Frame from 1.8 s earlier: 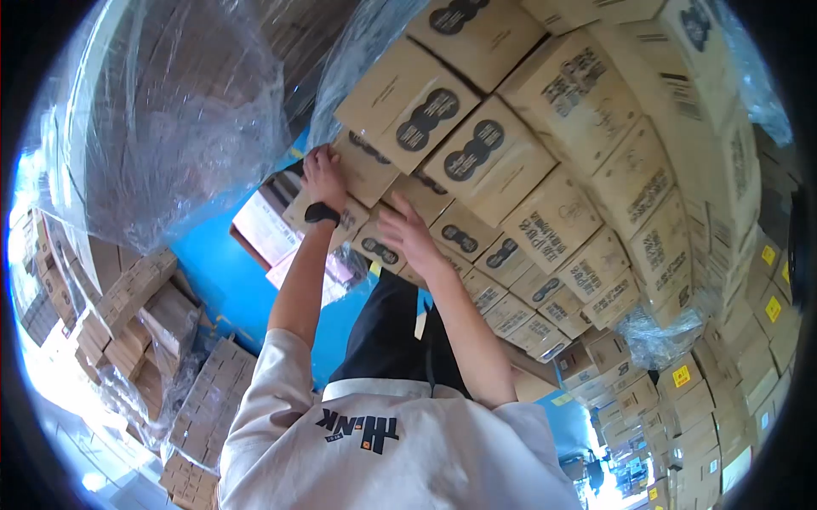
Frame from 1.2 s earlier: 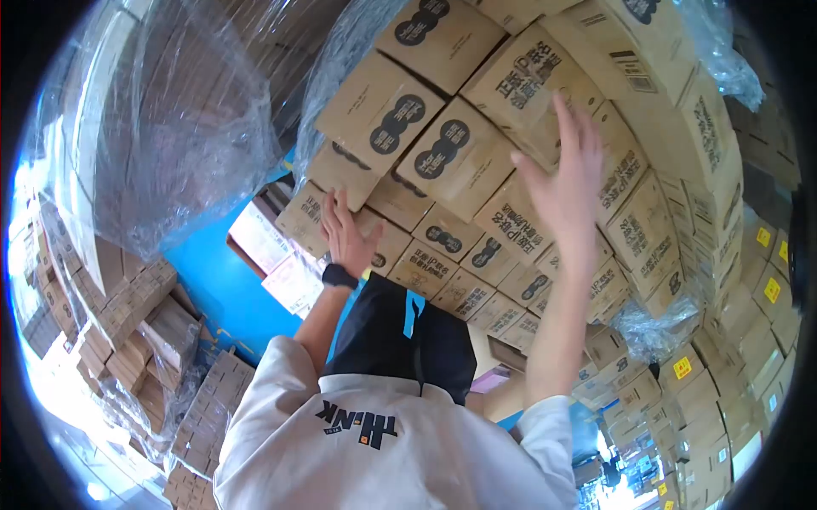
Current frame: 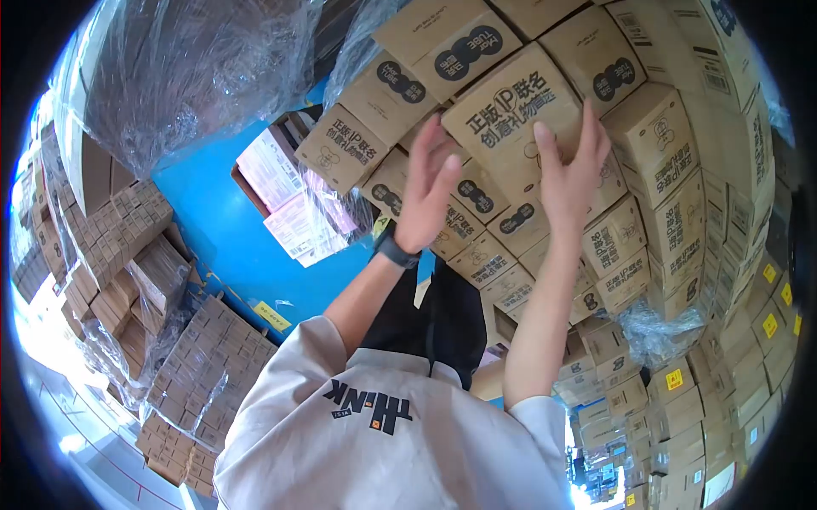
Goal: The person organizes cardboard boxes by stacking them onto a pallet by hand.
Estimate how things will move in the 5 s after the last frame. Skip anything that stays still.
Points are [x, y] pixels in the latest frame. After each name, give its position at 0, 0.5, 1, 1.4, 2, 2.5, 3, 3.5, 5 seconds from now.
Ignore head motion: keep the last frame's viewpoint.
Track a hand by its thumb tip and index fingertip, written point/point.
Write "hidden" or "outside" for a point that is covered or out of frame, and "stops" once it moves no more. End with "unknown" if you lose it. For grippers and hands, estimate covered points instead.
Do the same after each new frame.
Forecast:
small printed cardboard box: [517, 124] [417, 224] [404, 193] [396, 198] stops
small printed cardboard box: [654, 140] [654, 140] [654, 140] [651, 139] [572, 100] [458, 227] [456, 156] [440, 151] [460, 164]
small printed cardboard box: hidden hidden hidden hidden hidden hidden [668, 203] [668, 203] [506, 269]
left hand: [461, 162]/[433, 117] [392, 230]/[371, 202] [361, 177]/[331, 153] [363, 167]/[323, 154] [550, 111]/[522, 70] [425, 276]/[413, 247] [429, 201]/[428, 174] [429, 214]/[434, 180] [475, 288]/[470, 269]
right hand: [540, 127]/[589, 102] [435, 254]/[457, 241] [420, 226]/[435, 217] [672, 178]/[694, 178] [584, 168]/[610, 149] [492, 254]/[501, 235] [474, 162]/[499, 166] [450, 174]/[478, 160] [517, 282]/[533, 272]

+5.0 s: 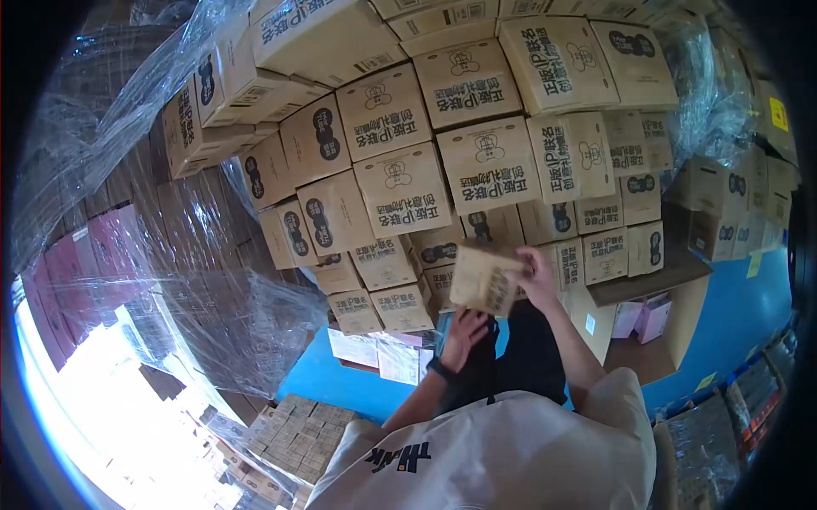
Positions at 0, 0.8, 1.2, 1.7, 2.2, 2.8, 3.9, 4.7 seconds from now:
small printed cardboard box: [485, 280] [466, 246] [453, 245] [436, 249] stops
small printed cardboard box: [558, 64] [558, 64] [558, 64] [558, 64] [558, 61] [562, 57] [495, 233] [497, 233]
left hand: [473, 318]/[473, 304] [461, 284]/[463, 277] [460, 281]/[468, 275] [462, 277]/[471, 271] [549, 84]/[513, 63] [574, 89]/[525, 64] [501, 257]/[483, 227] [598, 172]/[592, 142]
right hand: [509, 277]/[518, 254] [477, 241]/[481, 211] [467, 242]/[495, 222] [503, 242]/[507, 221] [591, 102]/[602, 107] [609, 98]/[594, 104] [510, 221]/[520, 210] [660, 100]/[661, 107]

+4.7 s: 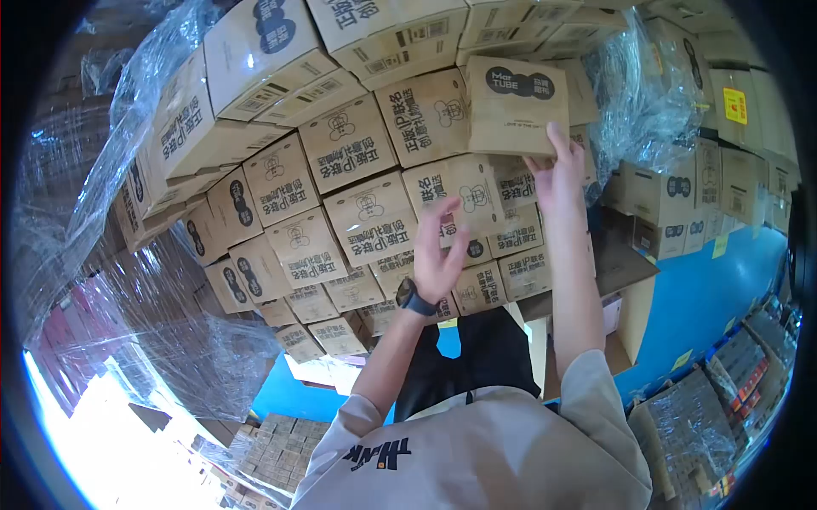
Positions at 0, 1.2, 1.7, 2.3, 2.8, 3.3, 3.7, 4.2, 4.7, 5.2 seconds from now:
small printed cardboard box: [517, 106] [465, 254] stops
small printed cardboard box: [457, 198] [457, 198] [457, 198] [457, 198] [459, 209] [484, 324] [400, 329] [382, 327] [371, 326] [369, 326]
left hand: [462, 228]/[455, 198] [445, 294]/[436, 264] [453, 292]/[451, 263] [431, 212]/[401, 178] [443, 221]/[425, 185] [465, 335]/[442, 310] [364, 345]/[360, 339] [363, 349]/[369, 338] [295, 353]/[309, 347] [302, 350]/[314, 350]
right hand: [553, 129]/[565, 129] [479, 261]/[495, 238] [564, 215]/[572, 201] [529, 119]/[575, 111] [481, 237]/[497, 212] [518, 326]/[514, 300] [410, 340]/[418, 330] [411, 330]/[422, 313] [397, 335]/[409, 328] [348, 358]/[347, 355]

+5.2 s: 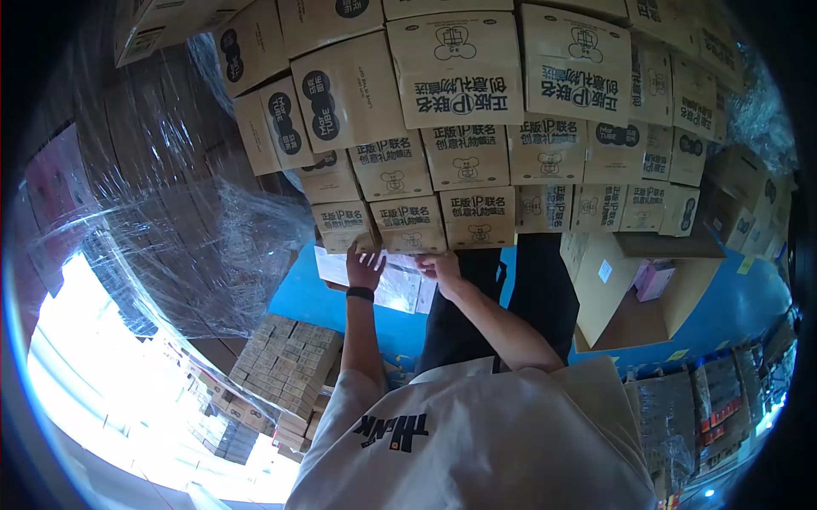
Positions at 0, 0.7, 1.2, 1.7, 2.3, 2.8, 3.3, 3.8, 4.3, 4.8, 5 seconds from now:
small printed cardboard box: [577, 64] [577, 64] [577, 64] [577, 64] [577, 64] [597, 129] [586, 222] [551, 215] stops
small printed cardboard box: [456, 70] [456, 70] [456, 70] [456, 70] [456, 70] [456, 70] [456, 70] [456, 70] [463, 71] [630, 243] [630, 232]
left hand: [351, 242]/[363, 243] [362, 252]/[383, 244] [368, 251]/[387, 238] [440, 222]/[446, 212] [544, 133]/[531, 122] [576, 142]/[560, 130] [587, 216]/[583, 196] [510, 206]/[485, 179] [458, 110]/[458, 106] [617, 231]/[617, 201] [626, 210]/[628, 190]
right hand: [419, 259]/[417, 255] [426, 244]/[419, 247] [416, 246]/[412, 248] [474, 264]/[482, 251] [615, 159]/[611, 152] [651, 108]/[641, 109] [599, 244]/[603, 207] [584, 222]/[595, 203] [502, 120]/[523, 97] [647, 248]/[648, 224] [638, 241]/[636, 236]

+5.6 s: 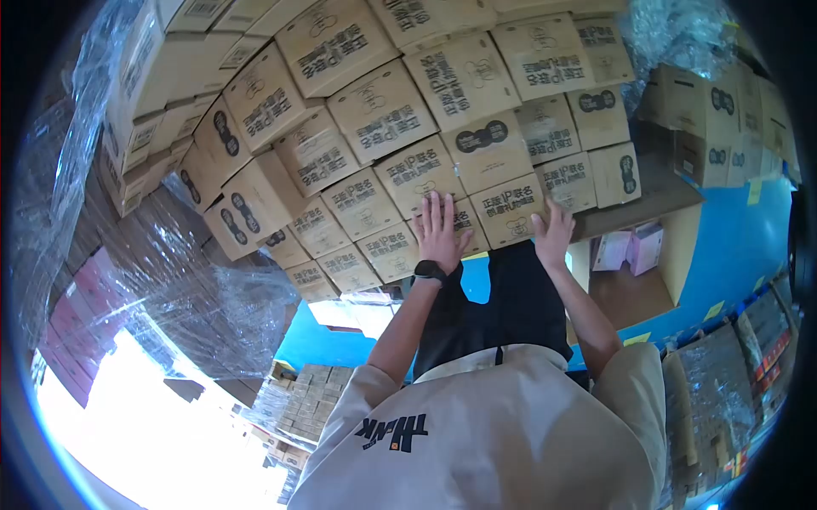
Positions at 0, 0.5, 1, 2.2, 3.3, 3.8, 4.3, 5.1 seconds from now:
small printed cardboard box: [262, 196] [262, 197] [279, 219] [555, 129] stops
small printed cardboard box: [230, 228] [230, 228] [230, 228] [230, 228] [437, 223] [589, 190] stops
left hand: [470, 232]/[448, 196] [260, 236]/[269, 225] [289, 245]/[288, 237] [374, 212]/[361, 201] [444, 265]/[421, 242] [574, 230]/[565, 202] [474, 157]/[465, 136] [515, 40]/outside
right hand: [535, 218]/[550, 199] [318, 223]/[322, 193] [355, 211]/[366, 183] [576, 157]/[594, 139] [467, 231]/[477, 184] [590, 197]/[613, 173] [608, 129]/[618, 115] [582, 13]/[600, 16]

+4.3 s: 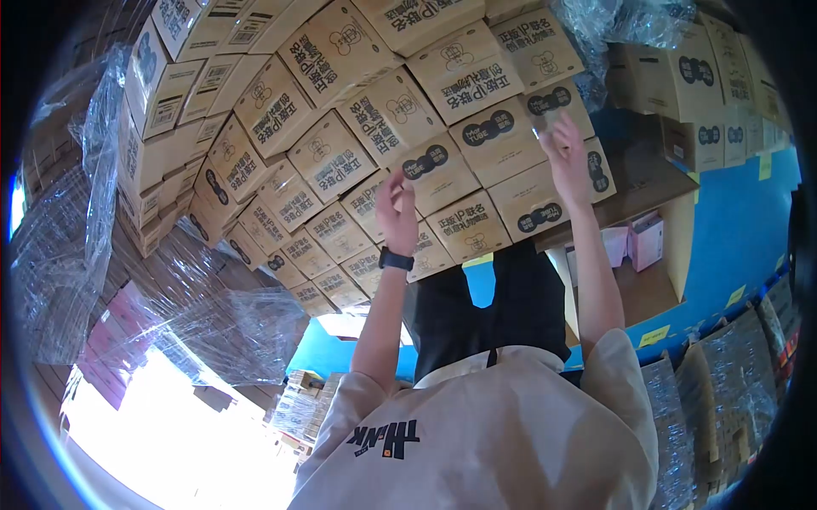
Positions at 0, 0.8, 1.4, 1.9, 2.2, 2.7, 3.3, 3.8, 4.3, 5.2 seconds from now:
small printed cardboard box: [419, 18] [436, 0] [582, 127] [563, 117] stops
small printed cardboard box: [337, 51] [337, 51] [337, 51] [337, 51] [337, 51] [337, 51] [337, 51] [338, 49] [530, 151] [608, 182]
left hand: [408, 188]/[398, 170] [416, 74]/[389, 33] [547, 190]/[558, 151] [405, 110]/[394, 76] [396, 107]/[367, 67] [408, 98]/[367, 61] [372, 92]/[329, 64] [355, 101]/[313, 81] [493, 169]/[470, 137] [490, 197]/[487, 183]
right hand: [542, 136]/[561, 115] [469, 26]/[501, 17] [618, 131]/[617, 127] [586, 118]/[597, 115] [599, 123]/[604, 113] [589, 114]/[592, 110] [575, 94]/[600, 82] [347, 63]/[389, 43] [553, 187]/[570, 141] [630, 187]/[637, 181]

